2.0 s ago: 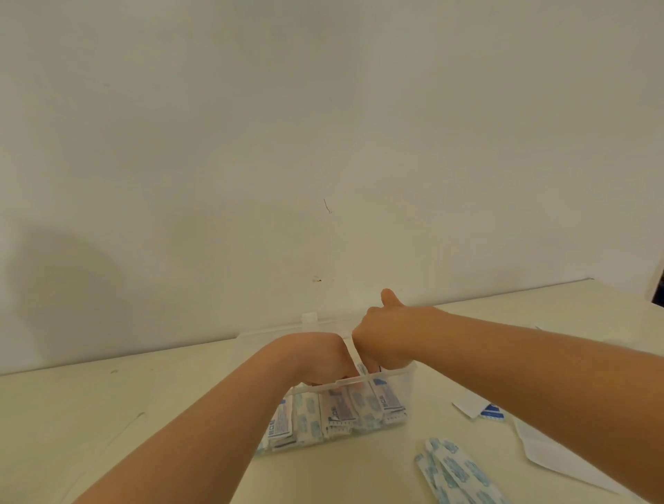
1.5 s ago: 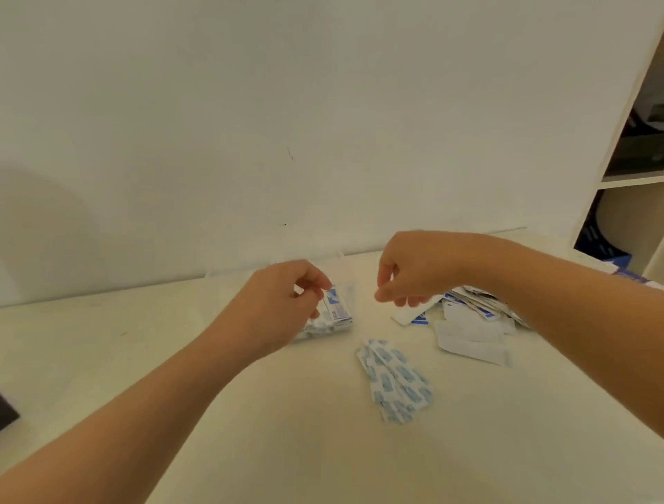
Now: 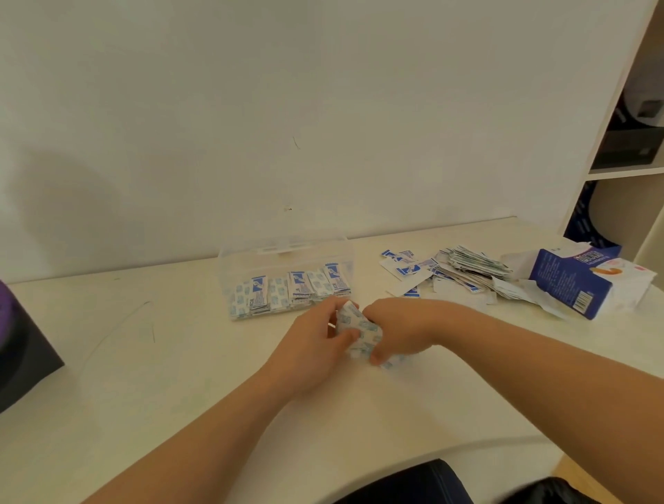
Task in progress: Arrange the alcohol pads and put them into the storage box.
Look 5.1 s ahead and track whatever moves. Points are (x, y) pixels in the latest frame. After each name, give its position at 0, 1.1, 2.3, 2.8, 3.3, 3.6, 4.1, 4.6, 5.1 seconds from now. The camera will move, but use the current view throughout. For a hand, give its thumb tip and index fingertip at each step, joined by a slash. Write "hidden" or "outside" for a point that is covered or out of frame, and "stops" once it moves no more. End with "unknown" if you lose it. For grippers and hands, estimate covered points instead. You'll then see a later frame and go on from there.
stack of teal-patterned white packets: (360, 330) (363, 317) (359, 326) (359, 327) (345, 272) (292, 197) (251, 240) (241, 270) (236, 298)
left hand: (358, 326)/(362, 302) (345, 327)/(348, 276) (337, 325)/(351, 297) (343, 327)/(358, 293) (322, 285)/(338, 258) (267, 210)/(281, 184) (224, 230)/(238, 217) (223, 260)/(247, 274) (225, 259)/(245, 275)
right hand: (366, 358)/(369, 336) (361, 333)/(361, 306) (373, 327)/(354, 293) (371, 329)/(349, 289) (349, 274)/(342, 242) (291, 197)/(286, 179) (255, 234)/(247, 231) (243, 277)/(237, 281) (235, 271)/(236, 267)

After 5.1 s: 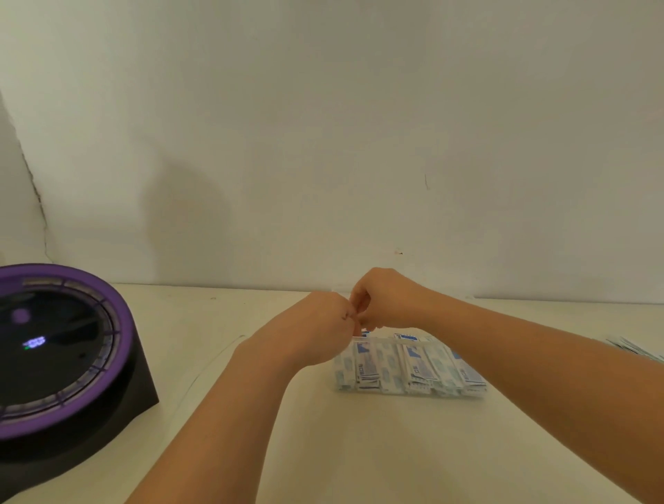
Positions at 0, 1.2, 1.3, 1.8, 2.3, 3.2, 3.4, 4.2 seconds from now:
stack of blue-and-white packets: outside outside outside outside (646, 470) (639, 447) (649, 451) (661, 429)
left hand: (346, 313)/(363, 336) (402, 298)/(417, 290) (460, 326)/(475, 328) (563, 437)/(579, 441) (532, 434)/(550, 438) stops
right hand: (347, 326)/(347, 320) (571, 334)/(563, 334) (622, 391)/(609, 379) (661, 470)/(647, 417) outside/(603, 397) (639, 485)/(598, 405) (635, 480)/(642, 444) (614, 435)/(623, 431)

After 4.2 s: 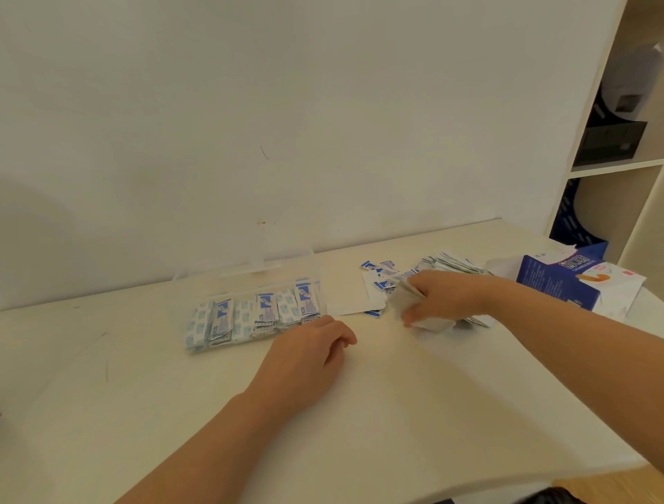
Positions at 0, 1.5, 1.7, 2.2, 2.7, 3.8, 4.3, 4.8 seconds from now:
stack of blue-and-white packets: (420, 307) (271, 372) (274, 372) (249, 346) (286, 374) (278, 374) (274, 365) (249, 350)
smaller stack of blue-and-white packets: hidden hidden hidden (324, 357) (326, 395) (326, 395) (309, 380) (323, 372)
left hand: (338, 336)/(357, 336) (310, 366)/(316, 362) (313, 369)/(314, 357) (278, 329)/(289, 313) (322, 364)/(326, 344) (311, 359)/(318, 346) (306, 356)/(312, 344) (269, 315)/(281, 324)
right hand: (400, 321)/(406, 317) (277, 311)/(272, 306) (268, 325)/(264, 317) (326, 354)/(316, 357) (291, 349)/(305, 335) (302, 350)/(303, 347) (302, 350)/(302, 343) (353, 368)/(325, 370)

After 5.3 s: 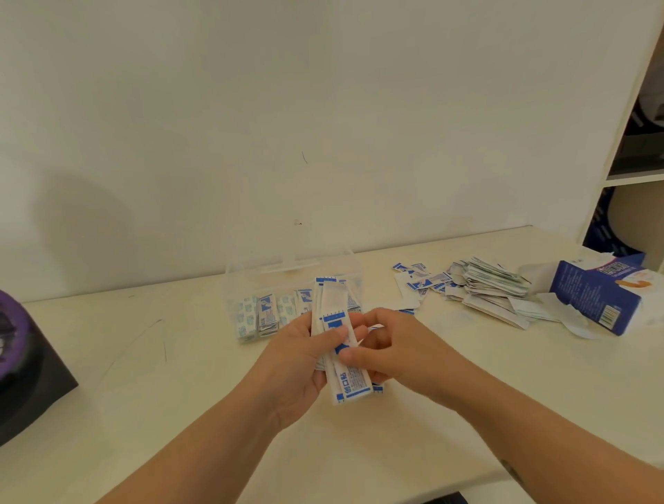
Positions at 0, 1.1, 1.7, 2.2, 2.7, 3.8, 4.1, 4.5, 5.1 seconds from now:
stack of blue-and-white packets: (338, 340) (307, 325) (318, 333) (276, 354) (271, 359) (238, 332) (279, 354) (276, 351) (272, 355)
smaller stack of blue-and-white packets: (378, 389) (367, 344) (337, 381) stops
left hand: (347, 329)/(360, 310) (312, 312)/(324, 300) (325, 326)/(334, 310) (273, 345)/(291, 334) (284, 345)/(297, 342) (245, 325)/(253, 313) (273, 341)/(294, 333) (269, 339)/(285, 333) (266, 339)/(279, 332)
right hand: (335, 354)/(341, 331) (364, 331)/(369, 314) (336, 315)/(341, 319) (300, 331)/(298, 338) (287, 339)/(284, 341) (305, 325)/(289, 319) (281, 337)/(292, 342) (283, 328)/(292, 334) (278, 332)/(278, 321)

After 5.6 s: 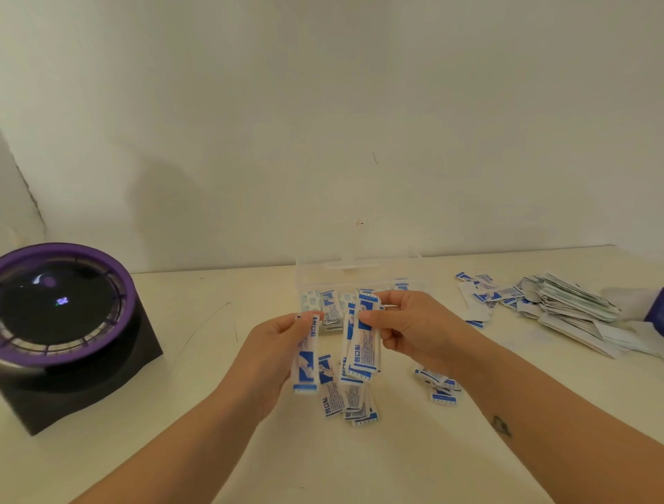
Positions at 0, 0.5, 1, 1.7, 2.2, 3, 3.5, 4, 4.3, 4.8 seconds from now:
stack of blue-and-white packets: (356, 341) (344, 383) (348, 385) (360, 371) (348, 353) (354, 385) (362, 390) (381, 268) (392, 235) (408, 302)
left hand: (312, 315)/(328, 315) (347, 371)/(327, 354) (363, 389)/(341, 314) (335, 330)/(333, 307) (353, 356)/(373, 314) (340, 390)/(360, 346) (350, 389)/(355, 332) (360, 280)/(380, 234) (384, 238)/(392, 236) (392, 285)/(402, 295)
right hand: (355, 317)/(354, 309) (348, 371)/(351, 329) (346, 382)/(329, 362) (355, 357)/(352, 344) (358, 341)/(335, 326) (366, 385)/(345, 341) (371, 393)/(337, 368) (388, 264)/(370, 250) (402, 213)/(384, 208) (405, 272)/(400, 276)

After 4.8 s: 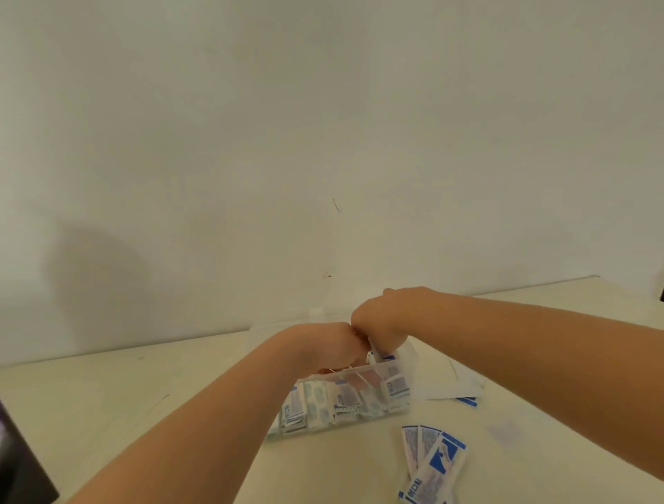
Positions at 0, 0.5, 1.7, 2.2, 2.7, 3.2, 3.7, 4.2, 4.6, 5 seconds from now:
smaller stack of blue-and-white packets: (432, 466) (432, 466) (456, 483) (394, 458) (424, 460) (340, 312) (335, 360) (342, 389) stops
left hand: (364, 361)/(376, 372) (375, 381)/(366, 380) outside/(433, 464) (383, 457)/(399, 429) (387, 456)/(413, 410) (332, 309)/(345, 284) (317, 362)/(326, 370) (331, 370)/(335, 386) (350, 310)/(367, 311) (493, 429)/(486, 378)
right hand: (379, 340)/(373, 345) (372, 326)/(369, 337) outside/(437, 462) (396, 472)/(389, 449) (423, 454)/(393, 407) (349, 283)/(335, 282) (341, 355)/(337, 349) (341, 344)/(335, 335) (457, 322)/(441, 322) (527, 465)/(499, 427)

